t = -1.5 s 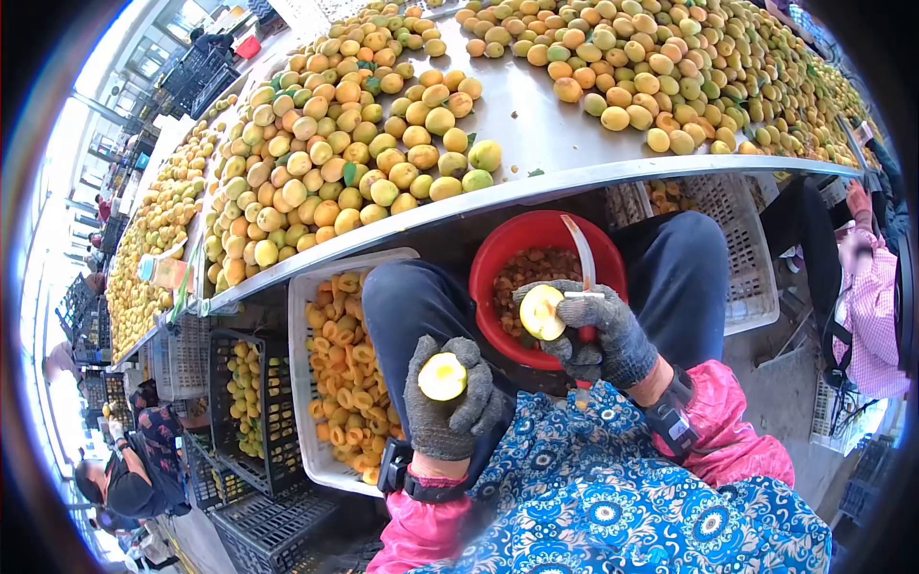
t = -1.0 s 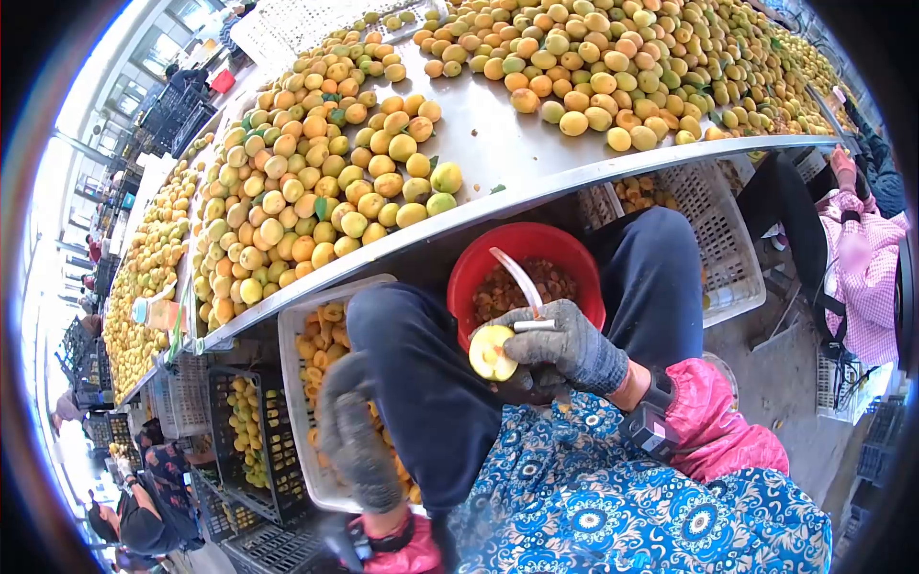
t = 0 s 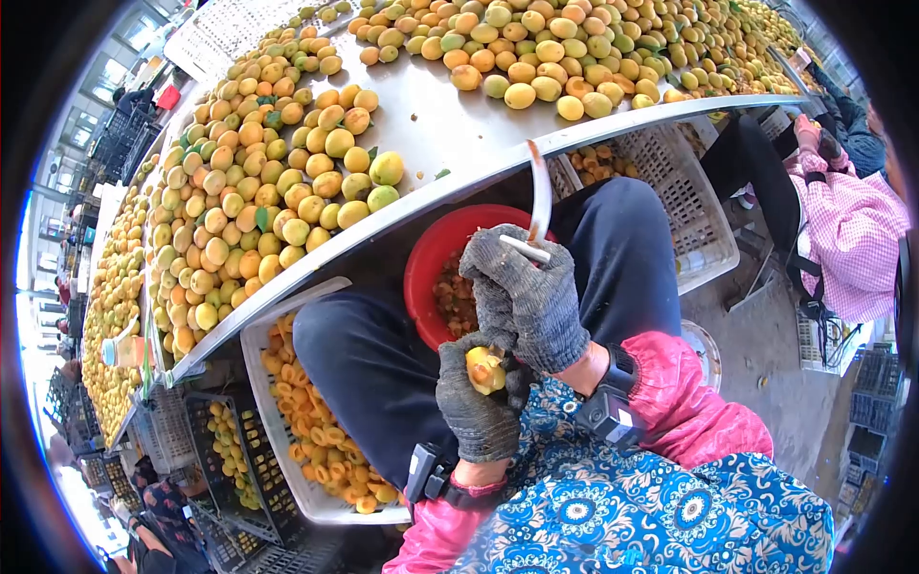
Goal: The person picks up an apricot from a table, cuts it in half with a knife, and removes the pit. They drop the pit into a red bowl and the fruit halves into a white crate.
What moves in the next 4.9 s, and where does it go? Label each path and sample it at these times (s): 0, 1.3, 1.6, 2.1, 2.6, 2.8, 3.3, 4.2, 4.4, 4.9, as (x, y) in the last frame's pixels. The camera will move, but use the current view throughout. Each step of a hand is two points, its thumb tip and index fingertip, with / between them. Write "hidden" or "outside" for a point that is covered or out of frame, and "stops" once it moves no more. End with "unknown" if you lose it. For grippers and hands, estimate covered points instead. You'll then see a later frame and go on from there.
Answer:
curved knife with red handle: (538, 230) (504, 294) (514, 301) (461, 300) (459, 313) (465, 307) (474, 287) (440, 292) (455, 312) (445, 347)
yellow-green apricot half: (484, 370) (474, 321) (441, 322) (394, 343) hidden hidden hidden hidden hidden hidden
orange-yellow apricot: (270, 267) (270, 267) (270, 267) (270, 267) (270, 267) (270, 267) (268, 267) (394, 276) (404, 301) (412, 355)
left hand: (449, 349)/(486, 341) (453, 319)/(466, 304) (388, 315)/(437, 296) (350, 332)/(386, 314) (265, 272)/(250, 264) (277, 269)/(262, 259) (268, 270)/(254, 266) (372, 285)/(401, 263) (386, 311)/(408, 284) (446, 364)/(394, 326)
right hand: (477, 240)/(465, 261) (476, 324)/(476, 315) (491, 339)/(493, 319) (446, 340)/(437, 324) (469, 334)/(467, 314) (475, 325)/(474, 307) (475, 314)/(472, 303) (450, 327)/(438, 291) (462, 340)/(453, 316) (470, 373)/(450, 350)

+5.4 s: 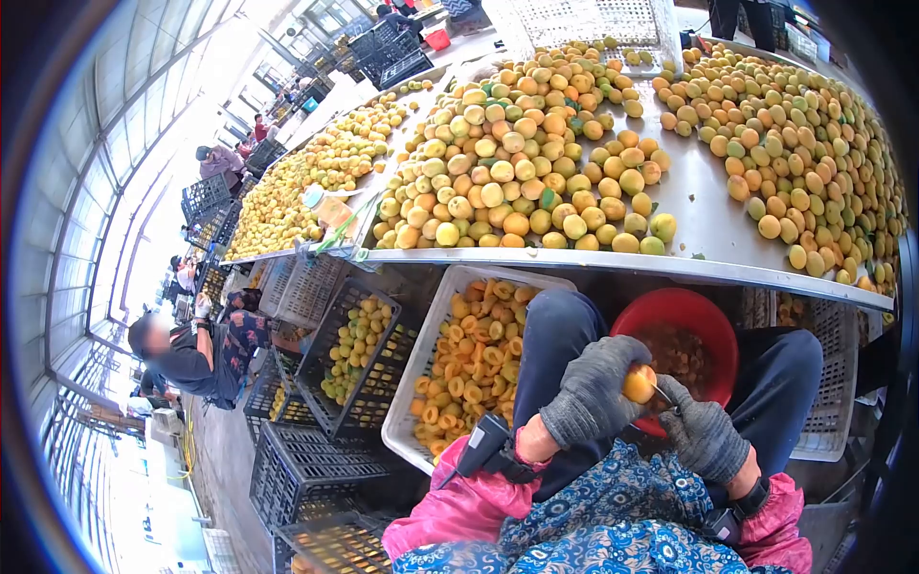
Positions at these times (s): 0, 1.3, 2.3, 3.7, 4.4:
curved knife with red handle: (665, 397) (704, 375) (711, 363) (739, 376) (743, 324)
orange-yellow apricot: (639, 383) (654, 382) (680, 373) (668, 438) (680, 415)
left hand: (644, 399)/(644, 354) (664, 378)/(660, 357) (675, 380)/(672, 385) (693, 420)/(689, 398) (678, 360)/(698, 376)
right hand: (664, 419)/(663, 378) (686, 413)/(694, 359) (684, 372)/(677, 371) (693, 384)/(695, 368) (736, 311)/(725, 326)

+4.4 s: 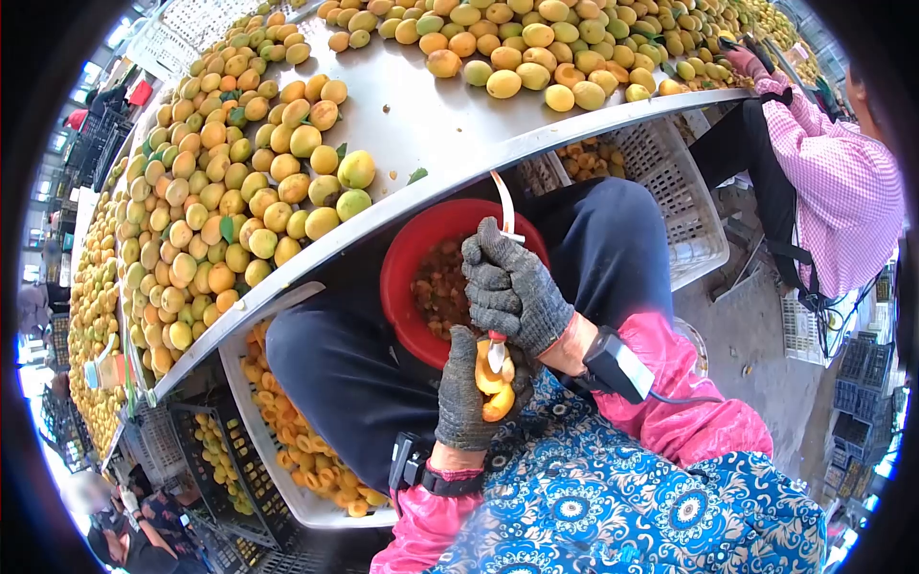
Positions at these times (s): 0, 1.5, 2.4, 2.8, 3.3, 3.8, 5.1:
curved knife with red handle: (507, 237) (414, 234) (365, 263) (410, 275) (437, 301) (415, 292) (419, 323)
pale yellow apricot: hidden (177, 265) (322, 250) (374, 262) (397, 307) (369, 287) (430, 321)
left hand: (448, 326)/(488, 324) (192, 271)/(163, 270) (307, 258)/(334, 231) (367, 266)/(367, 243) (423, 316)/(390, 281) (387, 309)/(350, 278) (446, 337)/(432, 310)
right hand: (489, 225)/(481, 257) (419, 267)/(417, 249) (377, 295)/(371, 274) (416, 313)/(393, 255) (445, 325)/(435, 301) (423, 323)/(389, 259) (441, 351)/(407, 299)

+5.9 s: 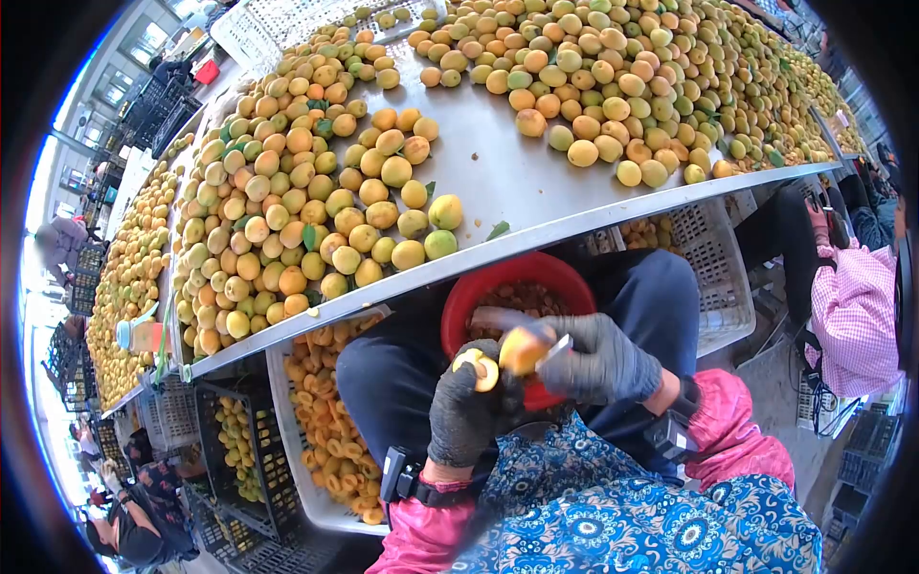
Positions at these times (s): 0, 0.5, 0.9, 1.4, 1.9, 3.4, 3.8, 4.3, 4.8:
curved knife with red handle: (528, 330) (509, 373) (513, 345) (553, 297) (525, 312) (558, 250) (498, 283) (503, 326) (516, 359)
pale yellow apricot: (495, 362) (494, 386) (505, 404) (512, 372) (522, 376) hidden hidden hidden hidden
large yellow-green apricot: (445, 212) (445, 212) (445, 212) (445, 212) (445, 212) (449, 192) (457, 279) (469, 317) (476, 366)
left hand: (467, 368)/(500, 353) (455, 361)/(494, 358) (472, 353)/(509, 347) (542, 383)/(517, 353) (518, 393)/(509, 356) (457, 198)/(440, 190) (433, 286)/(469, 265) (461, 332)/(469, 296) (495, 386)/(476, 339)
right hand: (539, 369)/(518, 351) (514, 409)/(494, 355) (510, 381)/(502, 355) (539, 320)/(531, 311) (523, 356)/(523, 363) (561, 271)/(549, 273) (505, 318)/(497, 301) (503, 356)/(489, 327) (527, 380)/(525, 367)

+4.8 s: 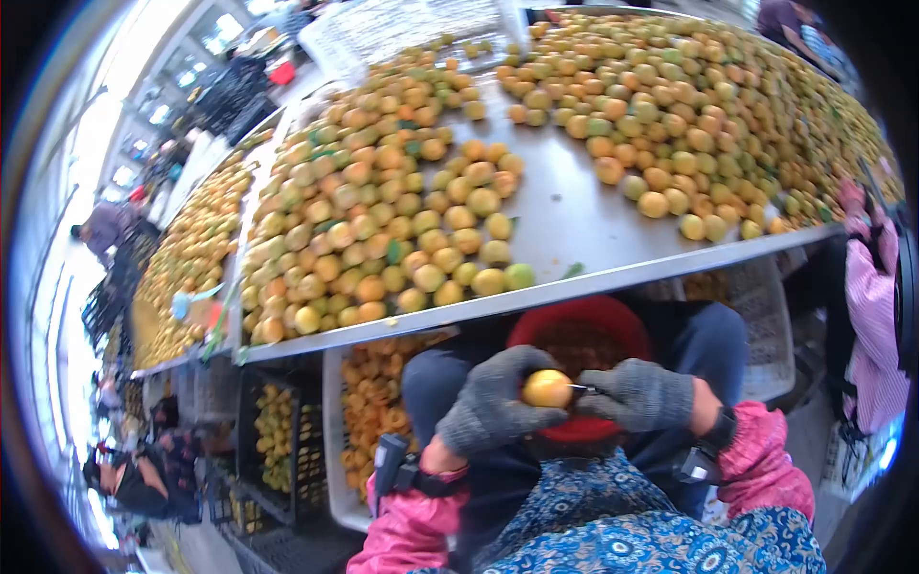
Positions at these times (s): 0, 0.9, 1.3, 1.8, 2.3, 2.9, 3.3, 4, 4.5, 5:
curved knife with red handle: (582, 387) (540, 365) (544, 366) (544, 379) (538, 382) (588, 344) (570, 400) (628, 303) (613, 306) (602, 312)
large yellow-green apricot: (547, 389) (521, 376) (528, 376) (534, 384) (536, 382) (560, 373) (556, 416) (597, 428) (599, 417) (582, 376)
left hand: (562, 408)/(550, 365) (540, 381)/(518, 352) (549, 376)/(530, 359) (554, 387)/(541, 365) (556, 390)/(543, 369) (565, 411)/(559, 363) (528, 389)/(561, 373) (614, 429)/(603, 394) (620, 421)/(608, 386) (601, 385)/(581, 335)
right hand: (589, 407)/(588, 395) (548, 401)/(539, 383) (561, 399)/(557, 360) (558, 411)/(545, 363) (552, 407)/(537, 361) (596, 364)/(572, 345) (589, 441)/(572, 401) (622, 303)/(602, 315) (608, 300)/(597, 318) (594, 341)/(593, 337)

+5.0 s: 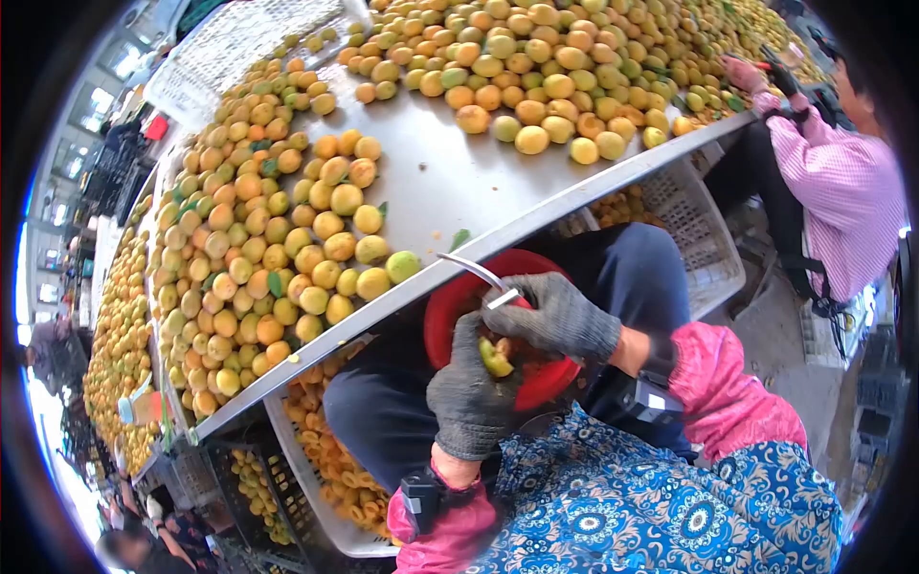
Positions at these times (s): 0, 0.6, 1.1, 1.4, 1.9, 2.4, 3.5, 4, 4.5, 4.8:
curved knife with red handle: (492, 283) (482, 330) (481, 331) (475, 327) (482, 340) (483, 323) (518, 364) (545, 395) (540, 400) (541, 404)
large yellow-green apricot: (495, 357) (501, 358) (485, 375) (334, 441) hidden hidden hidden hidden hidden hidden
small yellow apricot: hidden hidden hidden hidden hidden hidden (496, 363) (521, 397) (505, 404) (503, 406)
left hand: (521, 360)/(478, 314) (512, 379)/(482, 348) (476, 390)/(458, 366) (363, 442)/(309, 427) (293, 335)/(268, 319) (342, 221)/(310, 220) (486, 384)/(491, 343) (514, 421)/(514, 362) (528, 425)/(508, 382) (525, 429)/(507, 387)
right hand: (492, 319)/(492, 312) (491, 370)/(501, 376) (485, 375)/(487, 381) (471, 361)/(481, 365) (485, 357)/(497, 341) (484, 337)/(497, 324) (518, 392)/(504, 373) (547, 426)/(537, 402) (549, 425)/(541, 387) (543, 429)/(529, 378)

